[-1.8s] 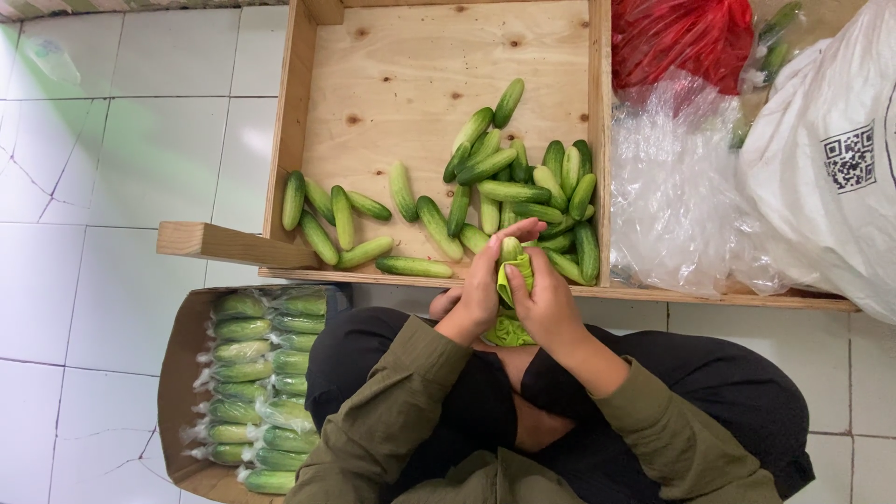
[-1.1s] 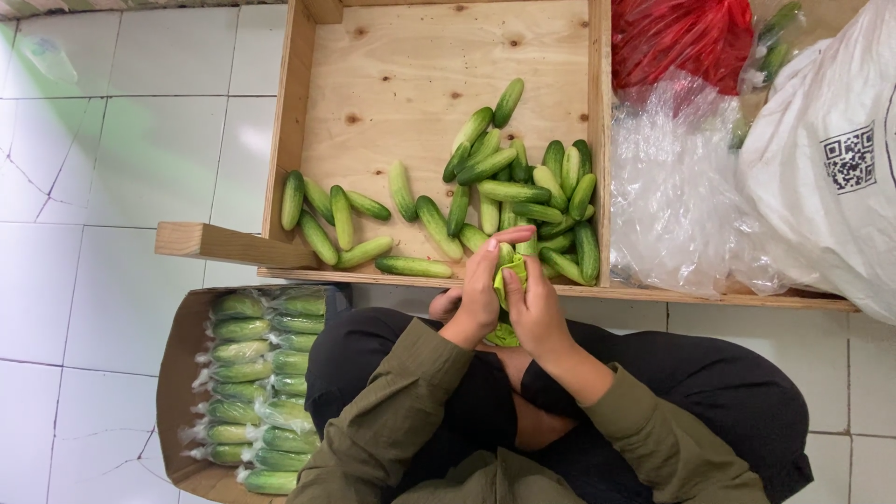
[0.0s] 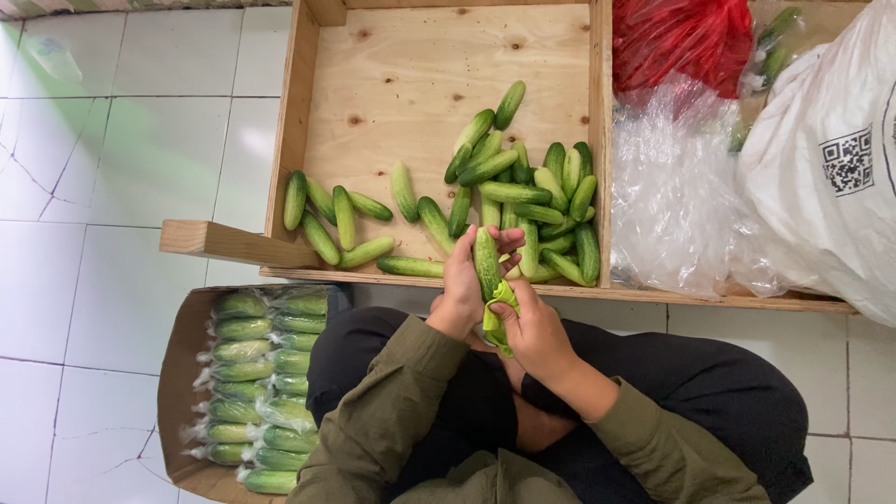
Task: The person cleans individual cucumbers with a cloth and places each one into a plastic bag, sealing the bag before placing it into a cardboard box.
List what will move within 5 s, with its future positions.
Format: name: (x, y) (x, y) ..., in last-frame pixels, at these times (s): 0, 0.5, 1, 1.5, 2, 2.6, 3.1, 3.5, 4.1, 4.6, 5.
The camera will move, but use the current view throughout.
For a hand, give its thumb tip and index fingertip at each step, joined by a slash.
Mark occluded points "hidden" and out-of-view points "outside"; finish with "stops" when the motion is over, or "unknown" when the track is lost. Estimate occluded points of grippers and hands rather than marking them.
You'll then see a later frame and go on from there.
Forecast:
green cucumber: (487, 266) (515, 286) (512, 293) (488, 265) (486, 282) (583, 353) (645, 357) (649, 356) (663, 355) (694, 364) (620, 373)
lime green cloth: (498, 315) (524, 278) (519, 268) (515, 269) stops
clear plastic bag: hidden hidden hidden hidden hidden hidden hidden hidden (683, 285) (643, 363) (557, 339)
left hand: (472, 229)/(496, 237) (514, 251)/(546, 235) (507, 252)/(541, 235) (461, 223)/(490, 216) (463, 239)/(490, 238) (583, 300)/(605, 310) (671, 313)/(671, 292) (666, 297)/(671, 290) (666, 284)/(672, 278) (601, 391)/(606, 389) (524, 328)/(535, 296)
right hand: (495, 299)/(502, 289) (514, 269)/(520, 266) (511, 253)/(511, 268) (517, 235)/(518, 256) (515, 268)/(524, 256) (577, 359)/(582, 347) (644, 356)/(634, 343) (650, 353)/(639, 340) (666, 351)/(654, 339) (660, 350)/(684, 344) (576, 371)/(604, 356)

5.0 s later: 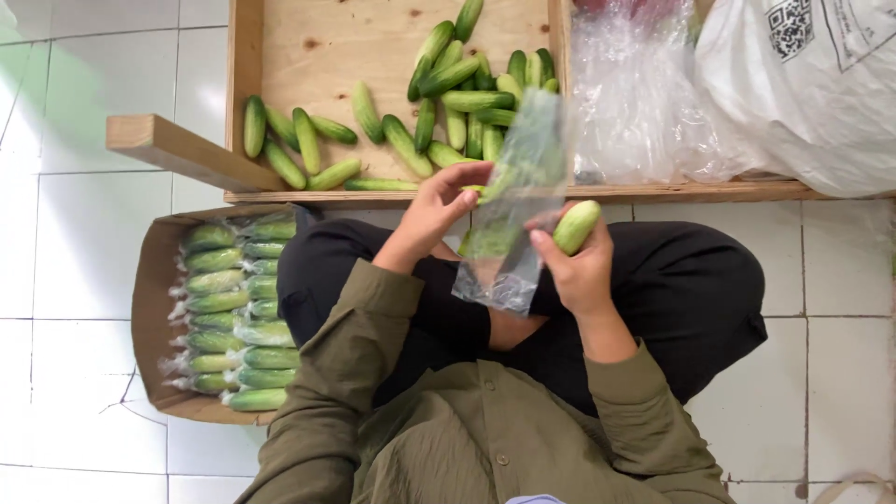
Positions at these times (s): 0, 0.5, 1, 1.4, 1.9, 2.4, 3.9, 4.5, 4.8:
green cucumber: (574, 230) (553, 204) (552, 173) (542, 181) (563, 164) (532, 190) hidden (429, 189) (418, 195)
clear plastic bag: (512, 203) (465, 190) (482, 208) (473, 194) (488, 201) (492, 200) (459, 189) (430, 115) (420, 119)
left hand: (479, 191)/(489, 163) (461, 185)/(454, 180) (474, 213)/(464, 202) (458, 197)/(442, 193) (468, 214)/(453, 204) (473, 216)/(459, 203) (467, 213)/(466, 165) (454, 192)/(446, 169) (438, 186)/(434, 167)
right hand: (533, 234)/(558, 216) (534, 218)/(544, 182) (536, 190)/(573, 162) (529, 192)/(555, 175) (550, 178)/(577, 152) (525, 200)/(540, 181) (471, 168)/(472, 180) (474, 209)/(487, 168) (483, 215)/(484, 215)

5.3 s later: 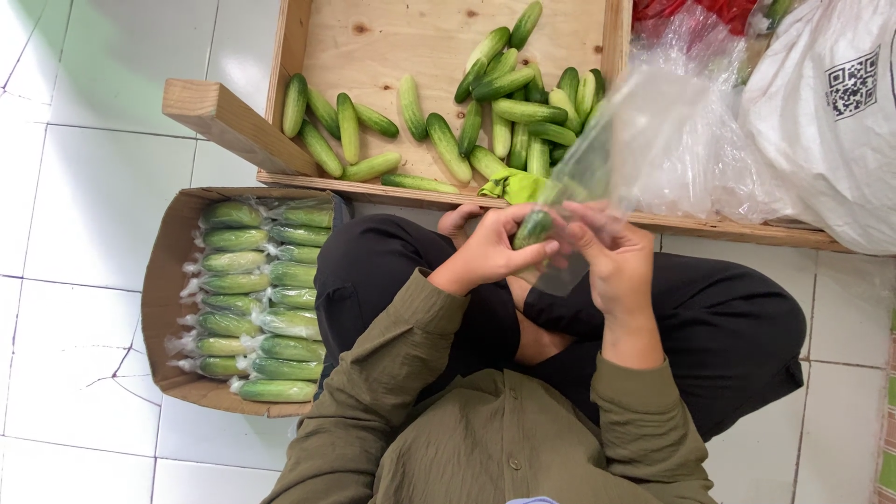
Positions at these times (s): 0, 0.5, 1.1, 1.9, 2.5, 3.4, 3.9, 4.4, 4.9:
green cucumber: (531, 232) (541, 254) (521, 245) (506, 232) (504, 218) (513, 215) (520, 215) (512, 222) (496, 240)
clear plastic bag: (595, 175) (620, 210) (545, 164) (523, 158) (520, 142) (530, 145) (515, 151) (495, 153) (496, 174)
left hand: (564, 256)/(566, 226) (565, 275)/(570, 262) (550, 239)/(558, 221) (532, 220)/(532, 200) (528, 204)/(526, 184) (519, 205)/(529, 183) (534, 219)/(527, 190) (508, 217)/(522, 195) (504, 197)/(513, 199)
right hand: (569, 221)/(575, 199) (725, 172)/(715, 167) (574, 253)/(577, 228) (529, 239)/(536, 225) (530, 232)/(539, 214) (552, 233)/(557, 213) (515, 244)/(533, 218) (515, 245)/(531, 220) (513, 248)/(510, 244)

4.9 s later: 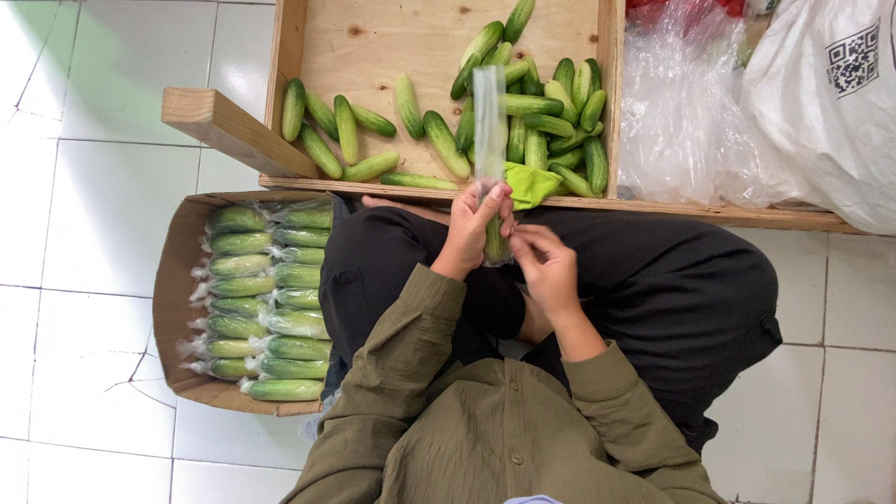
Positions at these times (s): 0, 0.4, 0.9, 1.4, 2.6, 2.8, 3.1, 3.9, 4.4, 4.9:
green cucumber: (494, 231) (505, 260) (504, 270) hidden (560, 330) (608, 298) (562, 240) (555, 254) (555, 287) (549, 279)
clear plastic bag: (491, 165) (548, 204) (562, 218) (569, 242) (609, 291) (608, 286) (560, 232) (547, 239) (551, 274) (525, 239)
left hand: (500, 188)/(510, 189) (538, 234)/(536, 237) (549, 246)/(542, 256) (550, 264)/(544, 271) (600, 336)/(597, 319) (639, 294)/(617, 279) (572, 221)/(558, 221) (545, 232)/(542, 223) (548, 255)/(545, 248) (539, 241)/(526, 236)
right hand: (511, 238)/(508, 234) (518, 218)/(525, 212) (635, 155)/(629, 147) (604, 214)/(602, 215) (666, 247)/(678, 239) (585, 237)/(594, 231) (511, 252)/(515, 243) (548, 251)/(545, 253) (555, 253)/(562, 256) (536, 260)/(541, 264)

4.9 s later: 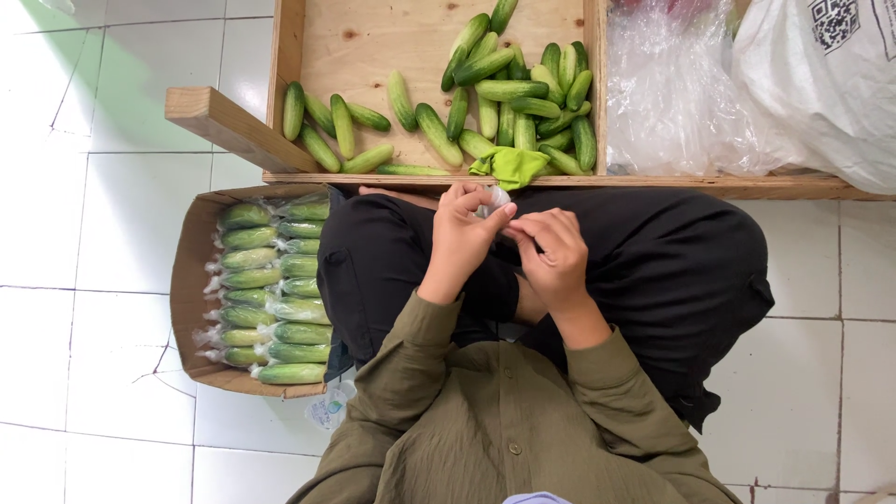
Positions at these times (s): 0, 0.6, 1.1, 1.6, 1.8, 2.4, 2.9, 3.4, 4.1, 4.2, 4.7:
green cucumber: (521, 241) (513, 232) (527, 242) (516, 245) (512, 250) hidden hidden (499, 247) (510, 267) (506, 273) (502, 297)
clear plastic bag: (497, 204) (513, 215) (521, 228) (519, 233) (515, 236) (511, 233) (497, 225) (507, 241) (521, 257) (522, 260) (507, 283)
left hand: (513, 207)/(501, 204) (522, 212)/(514, 211) (524, 221)/(522, 213) (528, 243)/(520, 225) (526, 244)/(521, 233) (519, 240)/(513, 228) (498, 221)/(495, 220) (521, 237)/(515, 228) (530, 262)/(539, 219) (530, 264)/(540, 222) (517, 254)/(535, 252)
right hand: (506, 223)/(510, 226) (508, 228)/(511, 233) (533, 217)/(538, 226) (542, 217)/(526, 200) (528, 229)/(517, 201) (521, 226)/(521, 225) (511, 223)/(511, 228) (526, 229)/(521, 224) (551, 227)/(551, 233) (561, 223)/(560, 230) (563, 228)/(559, 208)

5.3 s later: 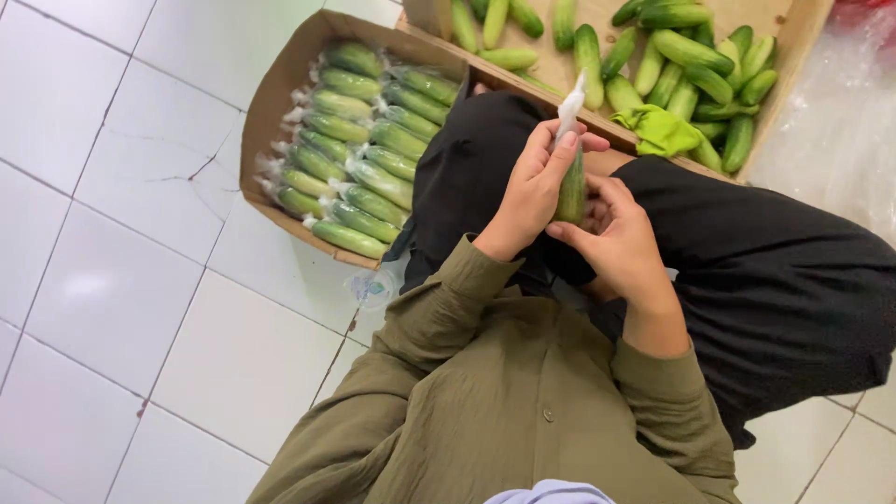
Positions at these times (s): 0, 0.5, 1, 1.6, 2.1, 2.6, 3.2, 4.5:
green cucumber: (568, 185) (371, 173) (305, 205) (297, 191) (298, 214) stops
lime green cloth: (659, 130) (659, 130) (659, 130) (659, 130) (659, 130) (639, 136) (650, 154) (644, 139)
clear plastic bag: (568, 168) (363, 164) (296, 199) (292, 188) (293, 210) stops
left hand: (567, 139)/(580, 128) (347, 136)/(347, 138) (277, 190)/(263, 189) (291, 202)/(266, 187) (352, 118)/(333, 105) (599, 112)/(602, 91) (574, 120)/(563, 116) (606, 95)/(592, 101)
right hand: (548, 224)/(571, 172) (373, 198)/(380, 163) (311, 219)/(306, 197) (313, 215)/(302, 206) (380, 131)/(374, 110) (638, 155)/(662, 120) (664, 175)/(663, 153) (651, 151)/(652, 133)

